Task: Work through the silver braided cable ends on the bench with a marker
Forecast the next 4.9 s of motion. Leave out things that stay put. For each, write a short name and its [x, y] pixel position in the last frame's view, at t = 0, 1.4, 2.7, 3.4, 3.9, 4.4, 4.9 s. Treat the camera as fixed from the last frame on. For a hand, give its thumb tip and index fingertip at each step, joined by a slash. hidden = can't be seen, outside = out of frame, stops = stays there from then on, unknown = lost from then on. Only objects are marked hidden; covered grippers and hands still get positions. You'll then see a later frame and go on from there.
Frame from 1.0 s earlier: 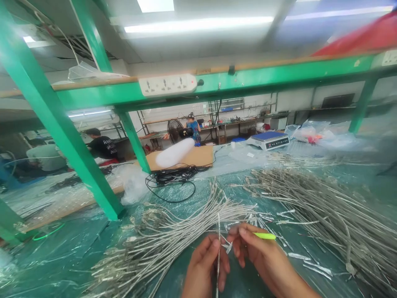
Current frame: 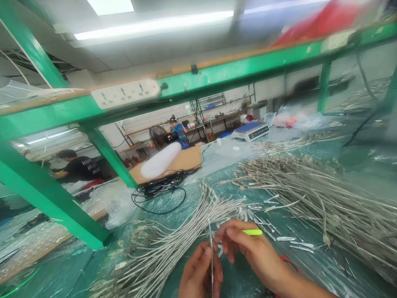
yellow-green marker-like tool: [251, 233] [244, 253] [249, 230] [248, 255] [242, 253] [244, 276] [248, 237]
silver braided cable: [212, 253] [204, 252] [203, 252] [202, 252] [206, 255] [202, 252] [202, 253]
left hand: [214, 247]/[220, 250] [207, 245]/[207, 247] [204, 246]/[207, 248] [203, 245]/[206, 247] [207, 246]/[209, 249] [203, 245]/[206, 248] [203, 245]/[206, 248]
right hand: [226, 229]/[219, 240] [224, 245]/[219, 254] [233, 220]/[225, 221] [228, 243]/[218, 242] [227, 238]/[217, 238] [223, 263]/[210, 268] [232, 225]/[224, 227]

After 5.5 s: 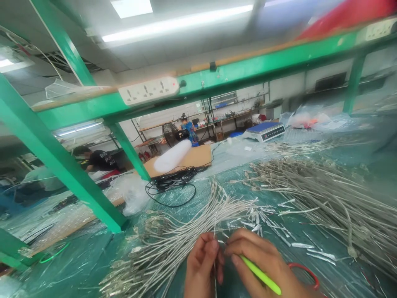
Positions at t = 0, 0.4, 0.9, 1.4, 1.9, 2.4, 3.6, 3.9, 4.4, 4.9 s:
yellow-green marker-like tool: [259, 274] [258, 272] [258, 273] [256, 257] [257, 248] [260, 270] [260, 231] [267, 272] [259, 275] [259, 273]
left hand: [217, 239]/[219, 241] [218, 241]/[220, 244] [218, 240]/[220, 244] [220, 242]/[223, 245] [216, 241]/[222, 247] [211, 238]/[215, 253] [214, 239]/[218, 249] [211, 236]/[217, 246] [213, 238]/[219, 252] [213, 238]/[219, 253]
right hand: [238, 259]/[225, 264] [237, 256]/[226, 265] [237, 258]/[226, 268] [238, 242]/[228, 243] [238, 239]/[229, 242] [239, 250]/[226, 248] [246, 221]/[239, 221] [242, 252]/[231, 251] [237, 259]/[225, 267] [237, 260]/[225, 266]

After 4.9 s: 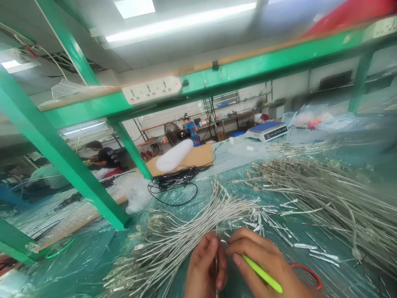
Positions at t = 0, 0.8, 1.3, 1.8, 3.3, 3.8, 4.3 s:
yellow-green marker-like tool: [261, 272] [258, 286] [264, 283] [262, 277] [257, 246] [259, 244] [257, 238]
silver braided cable: [216, 245] [219, 249] [216, 244] [216, 247] [227, 250] [230, 249] [231, 248]
left hand: [215, 237]/[221, 252] [221, 239]/[223, 245] [215, 234]/[220, 240] [215, 236]/[220, 240] [226, 243]/[234, 246] [229, 245]/[237, 246] [233, 250]/[241, 258]
right hand: [240, 259]/[227, 264] [236, 273]/[223, 278] [239, 267]/[227, 269] [239, 261]/[227, 266] [231, 244]/[231, 247] [232, 239]/[236, 247] [233, 237]/[238, 249]

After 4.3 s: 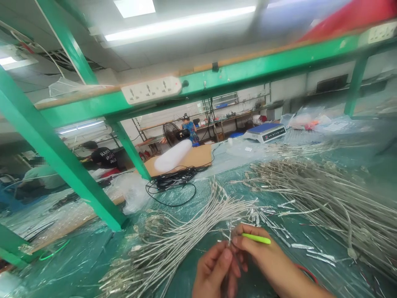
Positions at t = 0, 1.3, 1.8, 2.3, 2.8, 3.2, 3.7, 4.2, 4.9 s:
yellow-green marker-like tool: [256, 238] [257, 240] [259, 229] [249, 237] [251, 238] [251, 244] [255, 235] [260, 228] [246, 244]
silver braided cable: [229, 249] hidden [218, 246] [217, 247] [230, 250] stops
right hand: [231, 238]/[236, 250] [233, 240]/[236, 249] [238, 222]/[239, 232] [234, 247]/[228, 234] [234, 239]/[237, 249] [231, 243]/[239, 255] [235, 232]/[243, 244] [240, 222]/[245, 234] [229, 258]/[227, 239]

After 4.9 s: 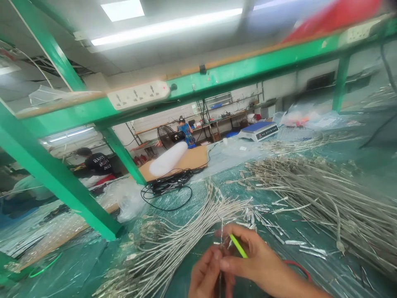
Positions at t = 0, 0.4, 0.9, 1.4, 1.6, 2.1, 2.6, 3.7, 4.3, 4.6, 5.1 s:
yellow-green marker-like tool: [238, 246] [238, 239] hidden hidden hidden [244, 236] [239, 254] hidden hidden [245, 223] [243, 241]
silver braided cable: [221, 253] [221, 251] [216, 249] [212, 246] [212, 243] [198, 240] [214, 246] [205, 251] [216, 254] [213, 251] [223, 255]
left hand: [218, 250]/[230, 261] [217, 250]/[229, 262] [213, 246]/[225, 253] [208, 246]/[217, 263] [213, 247]/[217, 248] [198, 240]/[200, 246] [211, 245]/[218, 253] [211, 246]/[213, 244] [216, 251]/[220, 244] [213, 250]/[216, 235] [226, 257]/[209, 225]
right hand: [222, 262]/[220, 242] [223, 238]/[230, 252] [230, 234]/[234, 245] [227, 235]/[233, 248] [226, 241]/[231, 254] [228, 238]/[231, 244] [220, 266]/[219, 250] [221, 239]/[228, 256] [223, 231]/[230, 248] [231, 220]/[238, 235] [224, 244]/[230, 253]

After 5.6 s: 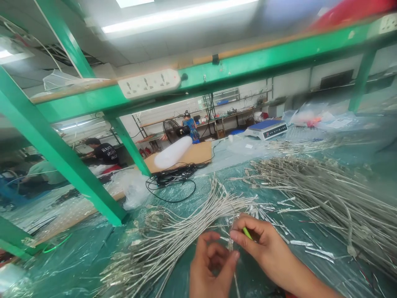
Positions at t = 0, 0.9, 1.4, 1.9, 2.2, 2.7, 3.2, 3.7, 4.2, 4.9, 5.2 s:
yellow-green marker-like tool: [247, 234] [251, 237] [252, 232] [249, 229] [248, 227] [246, 224] [252, 241] [250, 238] [259, 221] [250, 226] [263, 209]
silver braided cable: [231, 248] [224, 244] [232, 243] [228, 242] [230, 243] [226, 242] [230, 243] [231, 241] [218, 242] [222, 244] [209, 240]
left hand: [237, 251]/[223, 240] [230, 244]/[233, 250] [235, 250]/[239, 255] [231, 247]/[232, 254] [229, 246]/[233, 259] [219, 240]/[226, 269] [223, 243]/[234, 264] [223, 242]/[235, 263] [221, 238]/[226, 240] [225, 243]/[232, 249] [212, 235]/[220, 238]
right hand: [230, 233]/[237, 245] [234, 231]/[233, 240] [234, 227]/[234, 235] [236, 221]/[245, 238] [237, 221]/[246, 237] [236, 225]/[239, 236] [233, 236]/[238, 245] [234, 237]/[237, 243] [247, 216]/[244, 198] [235, 228]/[233, 232] [246, 209]/[244, 197]

